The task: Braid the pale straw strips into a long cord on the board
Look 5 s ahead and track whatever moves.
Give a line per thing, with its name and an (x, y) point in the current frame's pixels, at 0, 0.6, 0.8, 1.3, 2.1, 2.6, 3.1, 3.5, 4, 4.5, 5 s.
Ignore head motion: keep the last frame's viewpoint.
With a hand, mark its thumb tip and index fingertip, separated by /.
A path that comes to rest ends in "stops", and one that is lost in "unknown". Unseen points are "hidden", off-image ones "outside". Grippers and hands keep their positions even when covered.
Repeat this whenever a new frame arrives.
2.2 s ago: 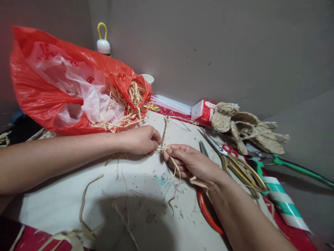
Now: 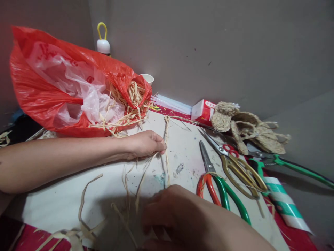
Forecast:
left hand: (169, 147)/(164, 153) (167, 149)/(161, 155) (164, 149)/(163, 156) (161, 153)/(160, 162) (162, 158)/(160, 161) (160, 149)/(160, 156) (152, 134)/(143, 133) (128, 73)/(127, 82) (139, 117)/(138, 124) (169, 49)/(169, 52) unknown
right hand: (152, 226)/(170, 231) (162, 145)/(170, 158) (163, 145)/(171, 159) (162, 150)/(167, 160) (159, 149)/(172, 161) (163, 148)/(167, 158) (164, 150)/(165, 159) (168, 151)/(169, 158) (169, 152)/(175, 158) stops

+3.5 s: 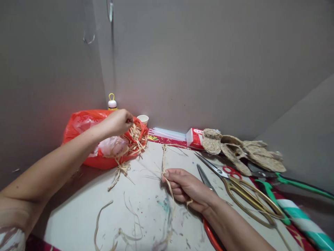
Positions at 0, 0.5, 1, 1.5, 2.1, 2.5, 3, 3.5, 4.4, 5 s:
single pale straw strip: hidden hidden (142, 128) (116, 62) (157, 172) (157, 173) (159, 173) (158, 173) hidden hidden
left hand: (130, 125)/(130, 129) (140, 150)/(140, 155) (145, 119)/(147, 119) (114, 28)/(111, 35) (155, 173)/(154, 175) (153, 176)/(153, 179) (154, 175)/(156, 179) (155, 178)/(153, 178) (162, 175)/(160, 178) (167, 175)/(164, 181)

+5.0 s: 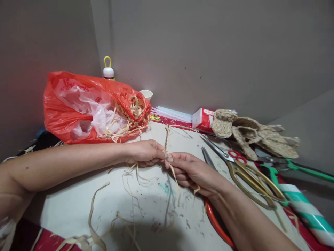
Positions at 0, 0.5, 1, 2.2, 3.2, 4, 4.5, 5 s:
left hand: (173, 159)/(169, 165) (168, 159)/(164, 163) (169, 159)/(166, 162) (179, 155)/(168, 162) (171, 155)/(166, 162) (165, 162)/(165, 168) (169, 164)/(167, 168) (165, 156)/(165, 162)
right hand: (166, 158)/(170, 167) (170, 160)/(172, 169) (168, 165)/(171, 176) (169, 151)/(168, 159) (170, 155)/(178, 166) (164, 156)/(176, 170) (165, 155)/(178, 169) (166, 157)/(172, 166)

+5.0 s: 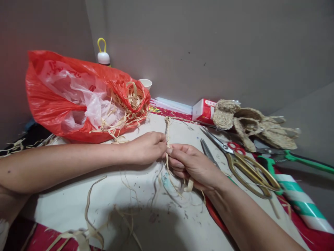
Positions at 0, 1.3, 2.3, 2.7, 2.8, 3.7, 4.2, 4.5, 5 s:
left hand: (164, 148)/(163, 154) (167, 153)/(160, 159) (176, 150)/(166, 155) (176, 151)/(167, 156) (175, 150)/(168, 157) (171, 146)/(164, 151) (168, 142)/(160, 145) (167, 142)/(160, 145) (168, 145)/(161, 147)
right hand: (165, 149)/(171, 159) (167, 157)/(172, 169) (181, 141)/(183, 156) (167, 146)/(173, 161) (167, 147)/(175, 160) (174, 151)/(170, 152) (194, 151)/(194, 151) (201, 136)/(199, 142) (177, 147)/(175, 149)

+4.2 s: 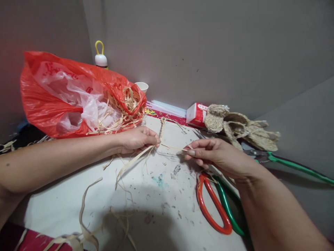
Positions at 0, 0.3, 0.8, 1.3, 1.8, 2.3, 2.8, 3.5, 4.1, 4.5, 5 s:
left hand: (163, 144)/(155, 147) (162, 144)/(155, 147) (163, 147)/(156, 149) (166, 150)/(159, 153) (165, 150)/(160, 153) (162, 147)/(160, 155) (163, 147)/(162, 153) (163, 147)/(161, 153) (165, 146)/(158, 154) (163, 149)/(163, 154) (164, 148)/(163, 156)
right hand: (187, 153)/(188, 153) (194, 138)/(192, 145) (172, 149)/(170, 151) (179, 144)/(181, 150) (165, 154)/(171, 161) (156, 163)/(161, 168) (177, 153)/(183, 158) (164, 151)/(165, 156) (165, 149)/(168, 155) (165, 151)/(168, 157) (170, 150)/(171, 152)

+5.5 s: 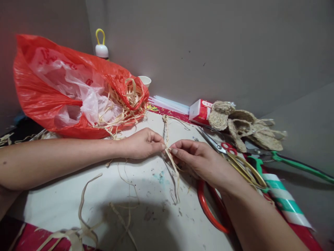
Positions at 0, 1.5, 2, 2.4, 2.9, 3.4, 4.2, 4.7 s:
left hand: (167, 148)/(163, 157) (163, 153)/(157, 159) (172, 150)/(167, 158) (170, 148)/(167, 155) (176, 150)/(164, 154) (169, 151)/(165, 161) (166, 150)/(165, 159) (160, 151)/(156, 159)
right hand: (169, 149)/(170, 156) (162, 160)/(164, 172) (160, 168)/(158, 170) (155, 174)/(159, 187) (164, 149)/(167, 163) (163, 153)/(164, 162) (164, 150)/(174, 162) (165, 154)/(168, 163)

